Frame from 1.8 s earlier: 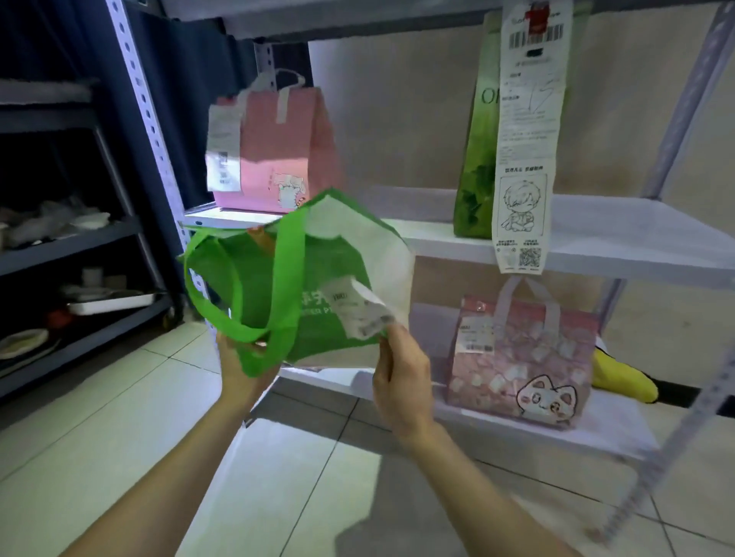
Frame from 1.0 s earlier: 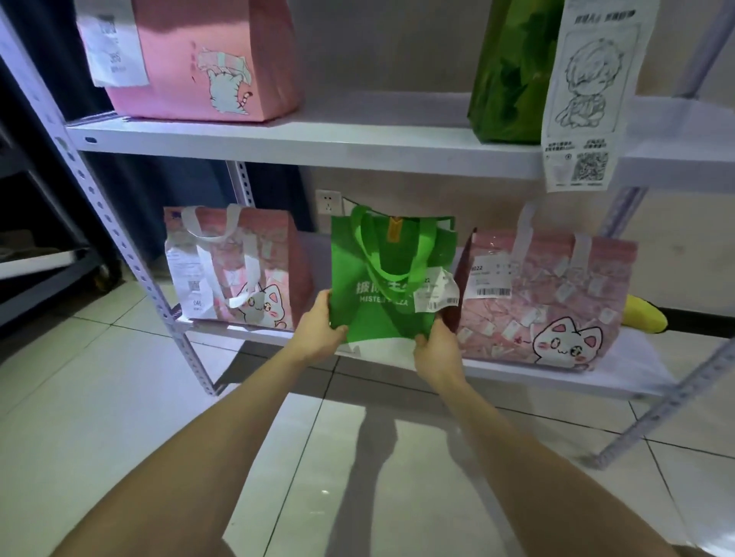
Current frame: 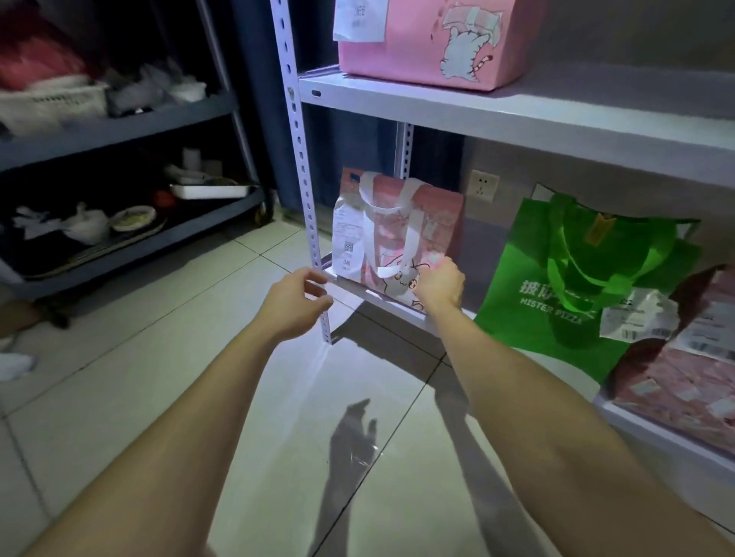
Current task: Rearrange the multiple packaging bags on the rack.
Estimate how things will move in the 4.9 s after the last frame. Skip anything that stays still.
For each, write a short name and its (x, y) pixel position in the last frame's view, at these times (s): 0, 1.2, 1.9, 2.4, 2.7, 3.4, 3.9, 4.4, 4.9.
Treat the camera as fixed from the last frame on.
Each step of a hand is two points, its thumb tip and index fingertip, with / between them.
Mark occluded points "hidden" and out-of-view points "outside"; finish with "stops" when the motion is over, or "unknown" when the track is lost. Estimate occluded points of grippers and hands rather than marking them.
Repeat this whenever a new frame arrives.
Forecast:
pink patterned cat bag with 046 receipt: (396, 239) (413, 68) outside (672, 17) stops
pink patterned cat bag with small label: (687, 362) (687, 362) (687, 362) (687, 362) (728, 363) (708, 376) outside (679, 419) (408, 277)
left hand: (326, 298)/(326, 282) (319, 157)/(306, 132) (579, 87)/(581, 6) (509, 312)/(519, 305) (661, 393)/(650, 359) (670, 383)/(667, 358) (717, 450)/(734, 422) (556, 385)/(577, 374) (330, 257)/(340, 252)
right hand: (431, 268)/(435, 269) (560, 106)/(563, 124) outside (711, 330)/(722, 312) outside outside outside outside (504, 300)/(499, 310)

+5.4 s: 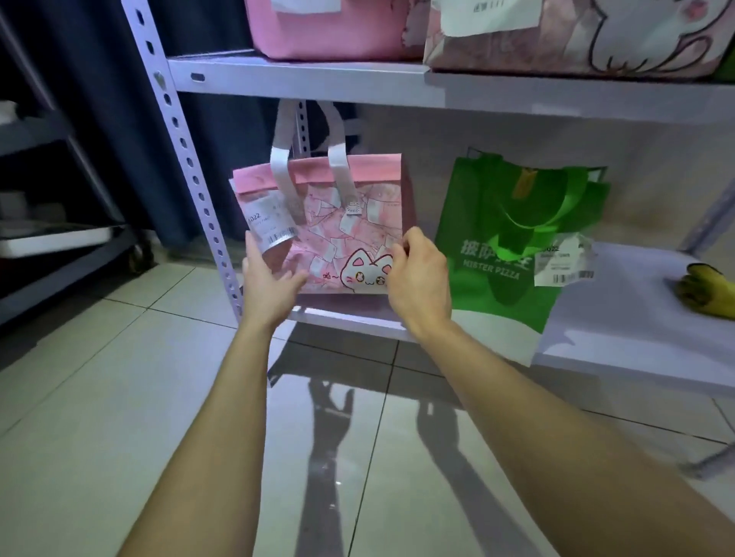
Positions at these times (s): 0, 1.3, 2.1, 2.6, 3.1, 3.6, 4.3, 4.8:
green Mister Pizza bag: (514, 255) (545, 258) (537, 253) (551, 259) stops
pink patterned cat bag with 046 receipt: (580, 29) (580, 29) (580, 29) (580, 29) (580, 29) (580, 29) (580, 29) outside
pink patterned cat bag with small label: (325, 226) (347, 241) (347, 241) (346, 241) (340, 243) (338, 262) stops
left hand: (309, 277)/(263, 231) (479, 363)/(467, 296) (465, 359)/(457, 309) (313, 307)/(288, 284) (299, 309)/(276, 273) (288, 299)/(257, 270) (327, 32)/outside (503, 54)/outside
right hand: (398, 246)/(399, 257) (575, 333)/(579, 317) (588, 332)/(604, 306) (382, 310)/(410, 286) (365, 300)/(409, 273) (376, 302)/(427, 275) (442, 32)/(449, 29) (631, 36)/outside

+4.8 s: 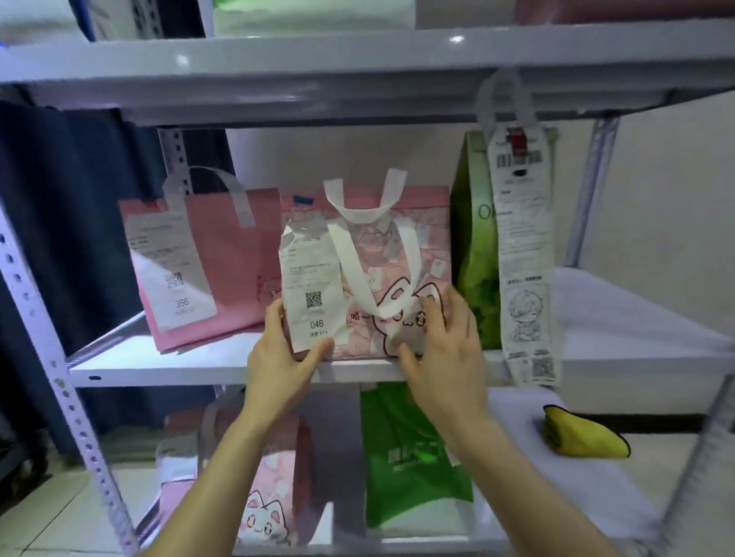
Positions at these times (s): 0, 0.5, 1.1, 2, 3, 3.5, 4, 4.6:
pink patterned cat bag with 046 receipt: (365, 273) (390, 266) (397, 263) stops
plain pink bag with 366 receipt: (204, 270) (204, 270) (204, 270) (204, 270) (200, 367) (446, 463) (584, 488) (582, 489)
left hand: (331, 341)/(294, 300) (351, 328)/(316, 300) (267, 308)/(250, 293) (179, 273)/(142, 276) (49, 403)/(33, 443) (364, 510)/(342, 473) (530, 504)/(527, 473) (484, 513)/(471, 471)
right hand: (400, 336)/(427, 296) (464, 307)/(479, 294) (341, 358)/(350, 343) (325, 370)/(333, 368) (345, 383)/(352, 336) (569, 469)/(588, 505) (693, 551)/(682, 527) (630, 507)/(639, 478)

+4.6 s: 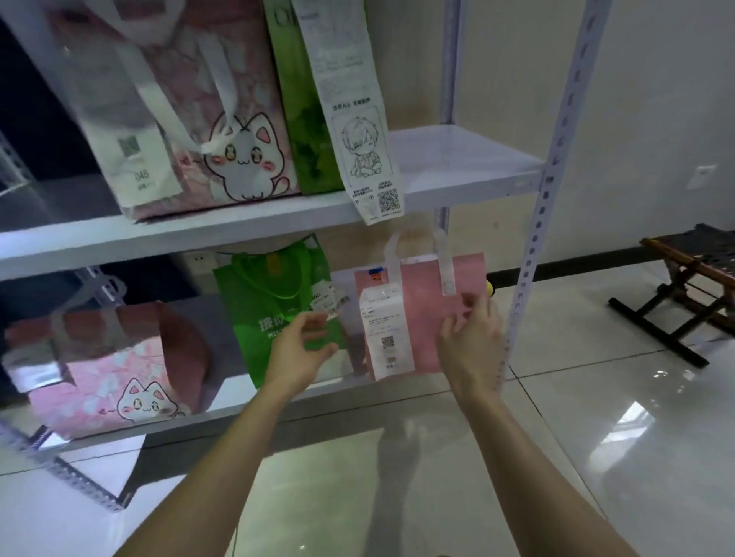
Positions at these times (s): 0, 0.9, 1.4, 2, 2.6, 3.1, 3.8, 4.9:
pink patterned cat bag with 046 receipt: (178, 109) (193, 111) (31, 141) outside stops
tall green bag with long receipt: (327, 86) (327, 86) (327, 86) (327, 86) (327, 86) (336, 66) (163, 76) (62, 77)
left hand: (339, 350)/(328, 321) (185, 184)/(133, 170) (28, 231)/outside outside (80, 181)/(49, 154) (332, 143)/(301, 116) (186, 185)/(153, 150) (258, 299)/(255, 277)
right hand: (451, 318)/(461, 295) (240, 178)/(297, 132) (89, 215)/(134, 173) outside/(26, 197) (151, 178)/(188, 148) (378, 115)/(436, 97) (202, 193)/(225, 154) (337, 248)/(340, 237)

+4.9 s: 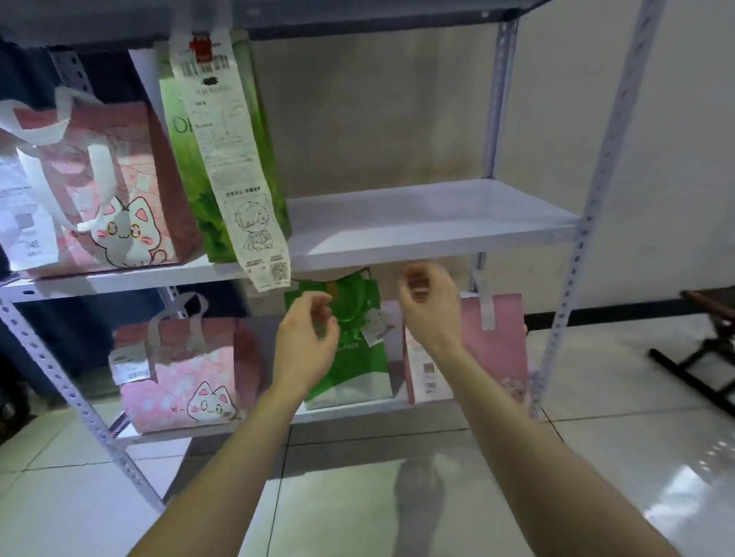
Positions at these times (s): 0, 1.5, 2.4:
plain pink bag with 366 receipt: (473, 348) (467, 167) (409, 167)
left hand: (330, 321)/(331, 302) (410, 221)/(379, 168) (370, 240)/(336, 191)
right hand: (400, 283)/(403, 274) (529, 201)/(585, 147) (436, 229)/(471, 197)

